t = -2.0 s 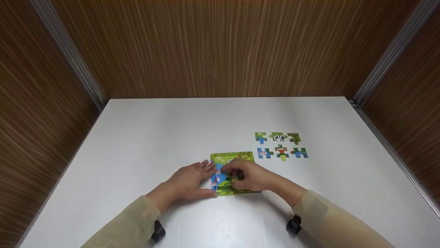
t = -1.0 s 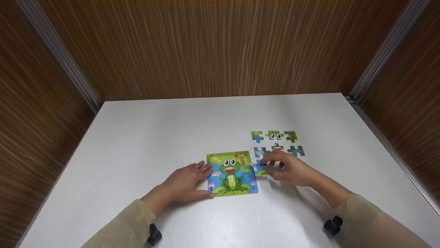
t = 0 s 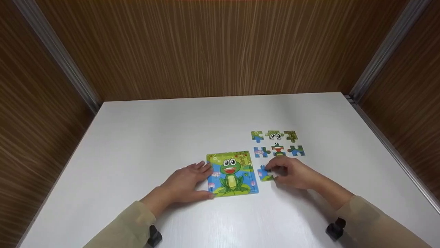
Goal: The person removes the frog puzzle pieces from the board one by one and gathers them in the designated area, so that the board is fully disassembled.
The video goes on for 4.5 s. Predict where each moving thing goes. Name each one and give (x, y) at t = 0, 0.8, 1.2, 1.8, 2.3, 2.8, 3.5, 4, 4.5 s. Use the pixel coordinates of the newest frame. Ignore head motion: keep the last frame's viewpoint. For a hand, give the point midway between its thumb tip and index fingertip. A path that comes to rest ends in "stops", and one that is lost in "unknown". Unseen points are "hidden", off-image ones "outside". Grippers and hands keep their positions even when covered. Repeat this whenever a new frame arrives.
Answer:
right hand: (273, 173) (273, 173) (263, 169) (241, 179) (240, 180) (240, 182) stops

